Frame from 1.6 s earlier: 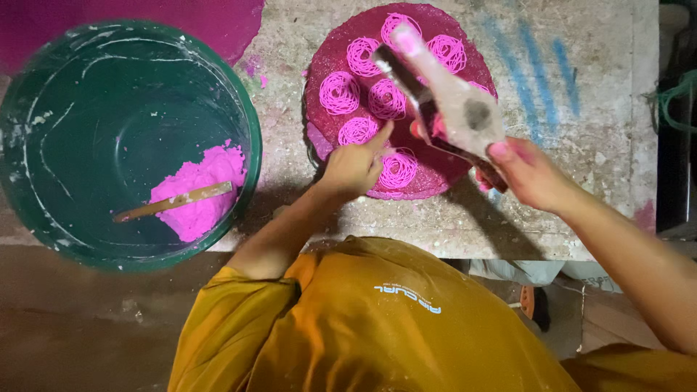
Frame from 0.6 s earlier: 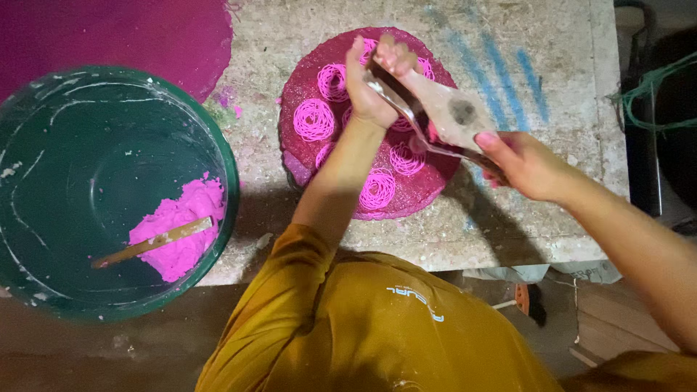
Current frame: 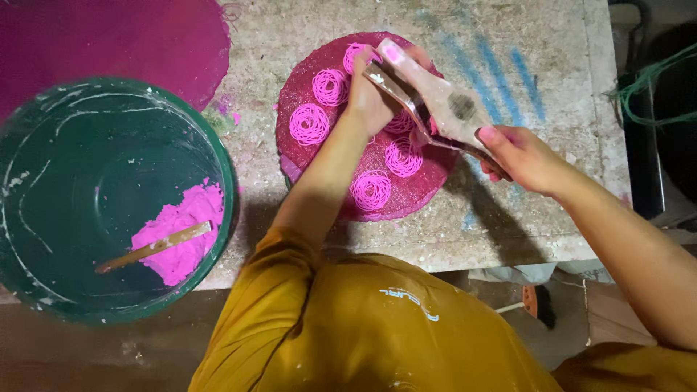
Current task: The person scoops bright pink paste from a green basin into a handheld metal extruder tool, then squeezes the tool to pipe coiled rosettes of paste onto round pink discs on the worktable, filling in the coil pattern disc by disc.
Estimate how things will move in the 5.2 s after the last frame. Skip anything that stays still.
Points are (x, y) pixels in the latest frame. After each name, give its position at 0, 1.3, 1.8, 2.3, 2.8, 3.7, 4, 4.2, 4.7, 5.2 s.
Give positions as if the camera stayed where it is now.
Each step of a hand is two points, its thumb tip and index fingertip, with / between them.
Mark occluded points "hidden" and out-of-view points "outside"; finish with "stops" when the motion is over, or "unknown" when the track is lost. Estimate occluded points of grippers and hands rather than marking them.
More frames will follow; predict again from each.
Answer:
handheld metal extruder press: (449, 112) (523, 196) (523, 196) (523, 196) (523, 196) (523, 196) (560, 165) (591, 158) (566, 145) (453, 135)
dark pink round mesh disc: (368, 127) (368, 127) (383, 136) (416, 130) (585, 38) (562, 37) stops
light pink round mesh disc: hidden hidden hidden hidden hidden outside outside (298, 6) (387, 115) (395, 111)
left hand: (374, 45)/(413, 52) (288, 175)/(283, 161) (309, 163)/(286, 138) (365, 94)/(352, 54) outside (240, 35)/(212, 14) (229, 0)/outside (341, 40)/(348, 28) (413, 188)/(429, 177) (354, 128)/(386, 96)
right hand: (481, 131)/(483, 164) (486, 185)/(494, 169) (475, 155)/(474, 155) (541, 106)/(546, 107) outside (508, 146)/(523, 122) (542, 123)/(561, 104) (588, 192)/(604, 181) (564, 220)/(576, 204) (501, 195)/(470, 205)

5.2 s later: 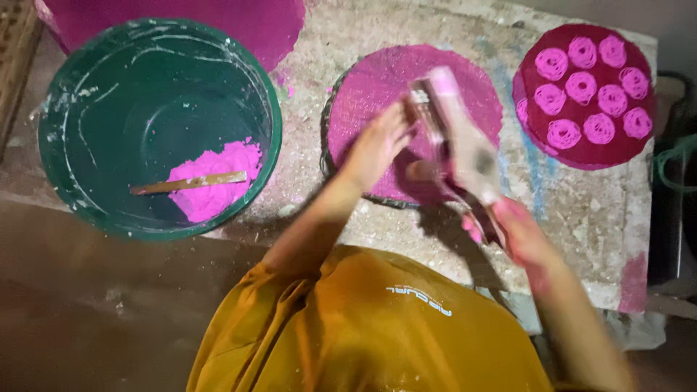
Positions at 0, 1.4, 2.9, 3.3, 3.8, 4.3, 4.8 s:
handheld metal extruder press: (466, 158) (401, 124) (372, 92) (383, 81) (387, 65) (320, 89) (269, 241)
left hand: (380, 112)/(412, 96) (307, 76)/(333, 79) (289, 27)/(300, 50) (301, 21)/(317, 37) (335, 55)/(357, 73) (341, 118)/(348, 96) (166, 270)/(185, 232)
right hand: (494, 204)/(466, 210) (421, 136)/(435, 151) (393, 83)/(404, 96) (410, 77)/(423, 87) (416, 63)/(427, 86) (359, 146)/(381, 116) (193, 264)/(223, 243)

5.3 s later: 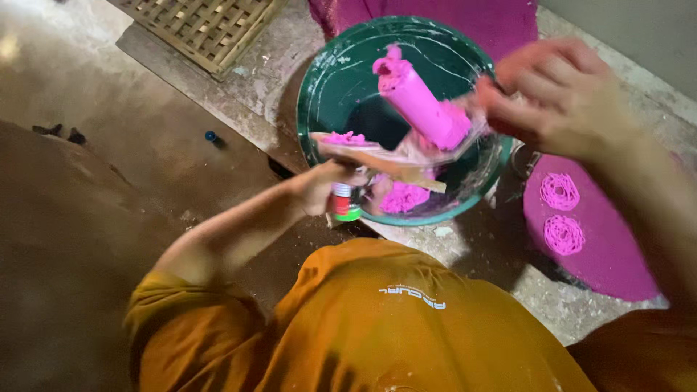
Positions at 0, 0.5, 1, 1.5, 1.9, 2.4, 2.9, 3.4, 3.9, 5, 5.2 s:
handheld metal extruder press: (397, 147) (337, 120) (349, 112) (341, 122) (323, 119) (328, 120) (383, 136) (356, 127) (352, 124) (322, 97) (329, 95)
flat wooden spatula: (419, 180) (410, 154) (447, 130) (427, 123) (401, 160) (415, 182) (433, 143) (406, 133) (401, 115) (384, 103) (358, 129)
left hand: (357, 183)/(374, 175) (337, 159)/(336, 151) (350, 145)/(349, 124) (331, 157)/(336, 156) (346, 133)/(311, 95) (352, 127)/(315, 93) (387, 156)/(383, 115) (370, 146)/(369, 113) (362, 135)/(362, 104) (347, 117)/(323, 77) (339, 106)/(331, 82)
right hand: (498, 110)/(494, 99) (440, 165)/(436, 158) (484, 140)/(466, 127) (465, 133)/(450, 118) (406, 152)/(412, 154) (425, 192)/(413, 183) (453, 149)/(456, 149) (485, 144)/(464, 136) (491, 123)/(473, 113) (435, 131)/(416, 106) (385, 149)/(375, 126)

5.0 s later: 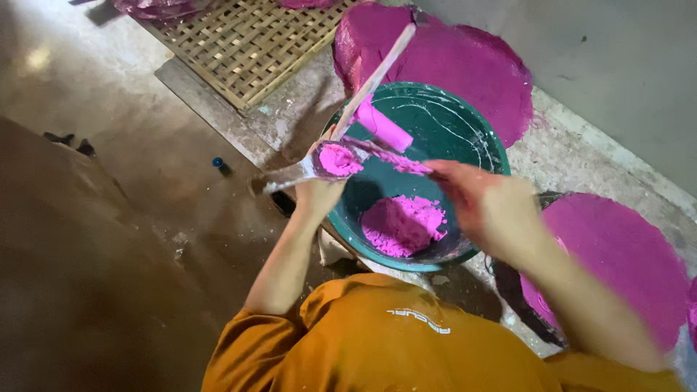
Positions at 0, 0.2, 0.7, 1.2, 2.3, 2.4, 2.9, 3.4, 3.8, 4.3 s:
handheld metal extruder press: (340, 147) (346, 145) (339, 143) (501, 240) outside outside outside (675, 356) (649, 290) (649, 290)
light pink round mesh disc: (607, 272) (607, 272) (607, 272) (607, 272) (607, 272) (596, 296) (620, 313) (669, 306) stops
flat wooden spatula: (397, 160) (372, 180) (371, 186) (398, 249) stops
dark round woven tray: hidden hidden hidden hidden (605, 381) (604, 378) (555, 316) (558, 313) stops
left hand: (360, 167)/(343, 130) (354, 156)/(350, 135) (343, 156)/(322, 123) (454, 282)/(471, 263) (636, 252)/(611, 204) (608, 242)/(590, 240) (552, 305)/(538, 274) (660, 252)/outside (599, 199)/(616, 206) (602, 196)/(615, 205)
right hand: (443, 191)/(427, 167) (395, 202)/(389, 180) (402, 211)/(391, 191) (596, 222)/(513, 175) outside outside outside outside (675, 335)/(639, 362) (677, 331)/(642, 356)

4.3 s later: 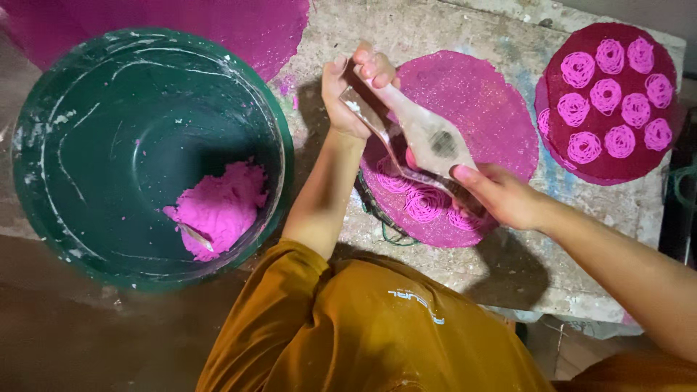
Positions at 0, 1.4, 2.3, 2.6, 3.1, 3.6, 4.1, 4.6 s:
handheld metal extruder press: (428, 142) (432, 117) (429, 89) (430, 84) (457, 77) (455, 63) (451, 50) (453, 48)
left hand: (340, 62)/(358, 65) (330, 32)/(373, 38) (330, 12)/(359, 27) (356, 17)/(386, 34) (373, 108)/(368, 83) outside outside outside
right hand: (463, 169)/(457, 200) (474, 134)/(454, 163) (462, 105)/(466, 136) (462, 102)/(463, 131) (487, 97)/(477, 123) (484, 78)/(482, 109) (477, 70)/(477, 93) (483, 64)/(491, 92)

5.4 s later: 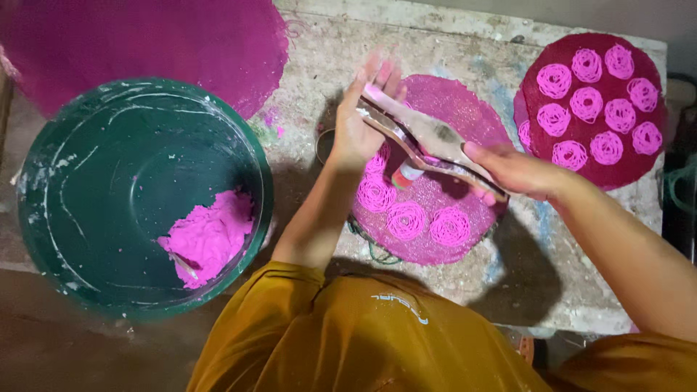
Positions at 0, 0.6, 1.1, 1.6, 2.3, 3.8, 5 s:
handheld metal extruder press: (430, 144) (437, 140) (441, 132) (454, 124) (331, 327) (14, 249) (48, 244)
flat wooden spatula: (183, 264) (183, 264) (183, 264) (183, 264) hidden (159, 193) (190, 224)
left hand: (357, 79)/(373, 62) (339, 82)/(364, 104) (349, 68)/(371, 87) (406, 112)/(419, 121) (354, 353)/(371, 340) (60, 285)/(44, 278) (97, 264)/(82, 249)
right hand: (469, 144)/(472, 183) (466, 153)/(476, 165) (473, 145)/(484, 163) (481, 142)/(487, 165) (392, 367)/(421, 295) (211, 190)/(207, 193) (207, 223)/(180, 216)

